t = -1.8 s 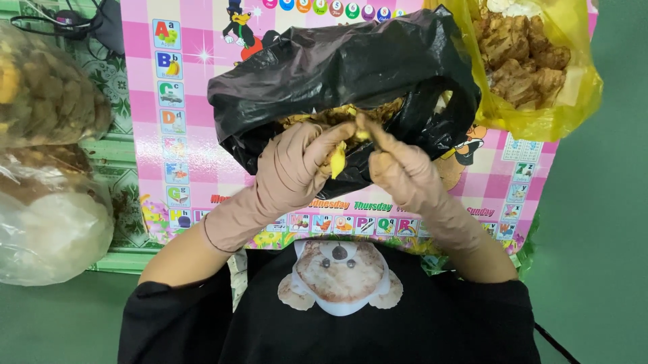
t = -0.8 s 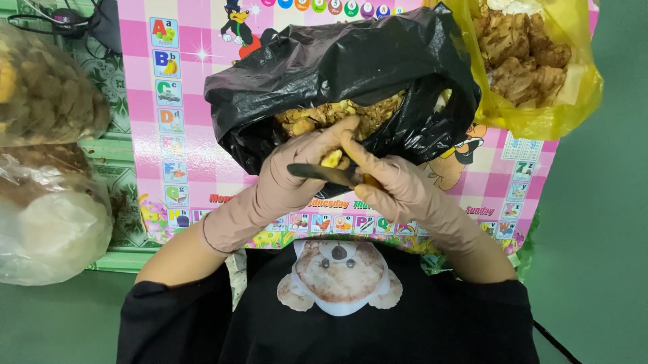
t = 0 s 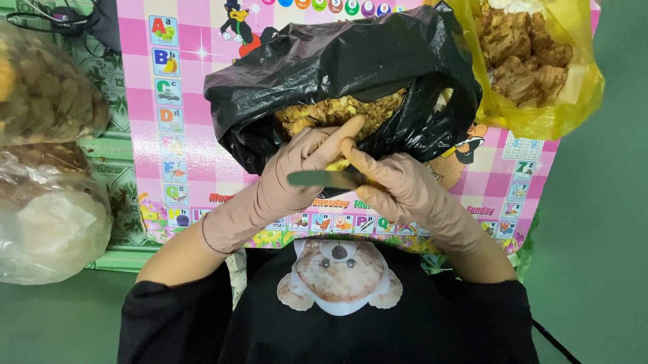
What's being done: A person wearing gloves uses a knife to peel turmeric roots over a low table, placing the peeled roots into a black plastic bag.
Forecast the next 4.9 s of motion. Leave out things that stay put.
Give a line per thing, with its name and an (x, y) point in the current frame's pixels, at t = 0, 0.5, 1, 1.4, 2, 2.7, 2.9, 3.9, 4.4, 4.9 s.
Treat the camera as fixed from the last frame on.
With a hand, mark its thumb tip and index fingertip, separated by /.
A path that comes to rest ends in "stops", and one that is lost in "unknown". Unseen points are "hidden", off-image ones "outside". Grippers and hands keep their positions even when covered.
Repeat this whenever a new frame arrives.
small knife with orange handle: (336, 179) (331, 187) (330, 188) (328, 168) (357, 122) (351, 154) (337, 161) (326, 154) (329, 164) (324, 154)
knobby turmeric root: (337, 166) (339, 173) (339, 175) (338, 172) (336, 166) (319, 156) (333, 149) (330, 160) (337, 150) (336, 163)
left hand: (340, 166)/(351, 127) (362, 192)/(353, 158) (352, 192)/(362, 133) (343, 168)/(356, 132) (331, 158)/(346, 123) (345, 164)/(342, 141) (350, 168)/(354, 152) (333, 163)/(339, 128) (334, 161)/(341, 114) (337, 163)/(341, 128)
right hand: (357, 191)/(344, 148) (358, 195)/(341, 156) (360, 196)/(342, 167) (356, 178)/(343, 150) (378, 157)/(375, 103) (372, 161)/(358, 134) (359, 187)/(351, 136) (350, 178)/(345, 144) (354, 185)/(346, 137) (348, 178)/(341, 142)

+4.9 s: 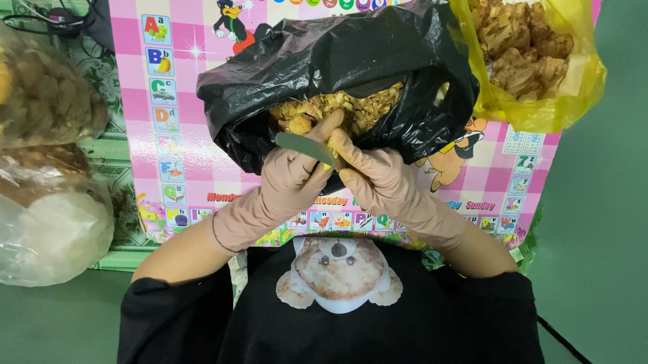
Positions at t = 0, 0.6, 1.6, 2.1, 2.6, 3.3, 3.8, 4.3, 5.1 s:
small knife with orange handle: (319, 152) (342, 129) (347, 155) (333, 143) (367, 114) (342, 166) (327, 137) (360, 103) (335, 170)
left hand: (331, 160)/(334, 124) (334, 152)/(341, 122) (321, 165)/(349, 146) (320, 161)/(338, 153) (324, 163)/(350, 133) (329, 175)/(351, 131) (335, 157)/(338, 142) (344, 154)/(340, 138) (340, 160)/(341, 141)
right hand: (344, 175)/(336, 139) (368, 167)/(350, 148) (372, 177)/(359, 121) (359, 157)/(351, 123) (389, 146)/(363, 131) (362, 176)/(348, 136) (363, 163)/(346, 128) (380, 140)/(371, 98) (356, 185)/(349, 139)

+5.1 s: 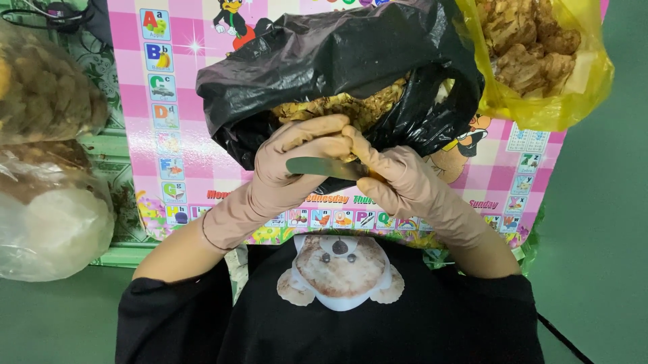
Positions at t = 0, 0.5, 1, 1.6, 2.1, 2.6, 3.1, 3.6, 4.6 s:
small knife with orange handle: (336, 169) (338, 165) (330, 154) (349, 141) (358, 130) (350, 106) (334, 168) (327, 158) (356, 99)
knobby turmeric root: (342, 154) (335, 149) (333, 145) (324, 143) (331, 139) (332, 137) (340, 150) (342, 144) (330, 132)
left hand: (341, 159)/(342, 140) (335, 150)/(339, 123) (335, 157)/(340, 126) (343, 150)/(330, 126) (330, 161)/(337, 114) (334, 161)/(340, 118) (342, 172)/(346, 147) (338, 162)/(349, 155) (335, 153)/(338, 130)
right hand: (357, 184)/(351, 137) (359, 181)/(350, 136) (357, 176)/(345, 143) (365, 144)/(363, 148) (376, 153)/(362, 127) (375, 127)/(355, 103) (356, 188)/(348, 130) (358, 175)/(347, 149) (372, 139)/(366, 96)

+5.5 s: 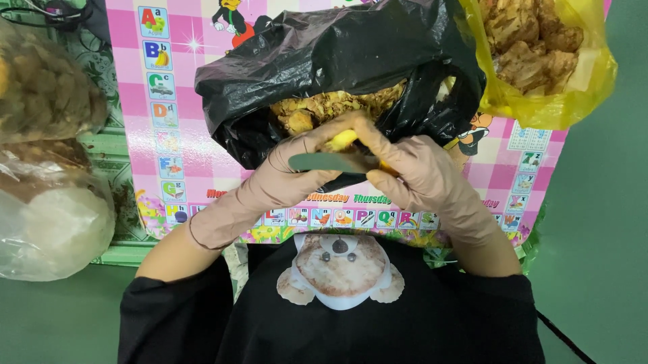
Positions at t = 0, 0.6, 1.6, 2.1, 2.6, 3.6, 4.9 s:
small knife with orange handle: (341, 162) (336, 158) (344, 168) (344, 181) (343, 181) (337, 158) (311, 121)
knobby turmeric root: (339, 144) (335, 172) (340, 150) (340, 163) (341, 167) (336, 146) (316, 141)
left hand: (339, 174)/(358, 138) (335, 178)/(353, 163) (340, 183)/(349, 130) (346, 198)/(346, 155) (345, 193)/(347, 160) (344, 167)/(346, 139) (327, 140)/(319, 121)
right hand: (369, 175)/(357, 123) (361, 167)/(346, 137) (376, 184)/(361, 117) (382, 187)/(353, 128) (376, 188)/(352, 132) (362, 173)/(357, 111) (336, 148)/(343, 128)

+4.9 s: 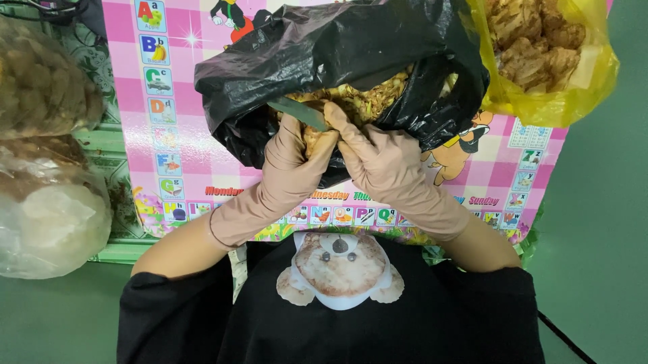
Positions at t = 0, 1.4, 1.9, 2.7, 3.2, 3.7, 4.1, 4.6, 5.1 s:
small knife with orange handle: (312, 118) (348, 124) (344, 135) (345, 152) (328, 178) (319, 168) (344, 140) (355, 101) (327, 174)
knobby turmeric root: (317, 140) (337, 150) (332, 150) (323, 146) (337, 145) (335, 142) (329, 149) (318, 138) (329, 144)
left hand: (329, 138)/(321, 118) (318, 163)/(339, 115) (302, 142)/(322, 158) (307, 141)/(322, 161) (321, 151)/(329, 157) (308, 166)/(316, 156) (311, 142)/(314, 160) (311, 130)/(304, 161) (311, 136)/(315, 162)
right hand: (338, 146)/(345, 126) (376, 150)/(364, 103) (367, 163)/(357, 108) (370, 169)/(361, 112) (361, 193)/(353, 139) (354, 175)/(336, 145) (368, 159)/(355, 129) (373, 144)/(361, 97) (353, 185)/(347, 128)

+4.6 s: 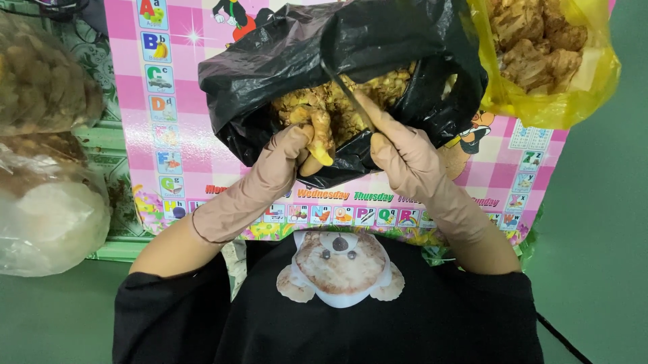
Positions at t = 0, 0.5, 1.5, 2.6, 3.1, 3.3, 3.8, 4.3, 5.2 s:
small knife with orange handle: (354, 102) (327, 174) (360, 104) (342, 163) (330, 176) (326, 171) (330, 125) (331, 151) (318, 146)
knobby turmeric root: (318, 139) (329, 144) (319, 138) (337, 149) (329, 145) (327, 145) (326, 140) (335, 138) (329, 155)
left hand: (311, 130)/(305, 161) (311, 137)/(315, 162) (302, 132)/(324, 144) (331, 145)/(355, 131) (327, 142)/(345, 134) (322, 141)/(345, 129) (310, 127)/(313, 136) (328, 135)/(344, 125) (331, 140)/(339, 139)
right hand: (372, 145)/(361, 99) (353, 185)/(346, 129) (379, 131)/(370, 119) (359, 177)/(351, 127) (354, 181)/(341, 146) (355, 178)/(340, 152) (359, 156)/(344, 117) (366, 168)/(351, 123) (348, 160)/(334, 131)

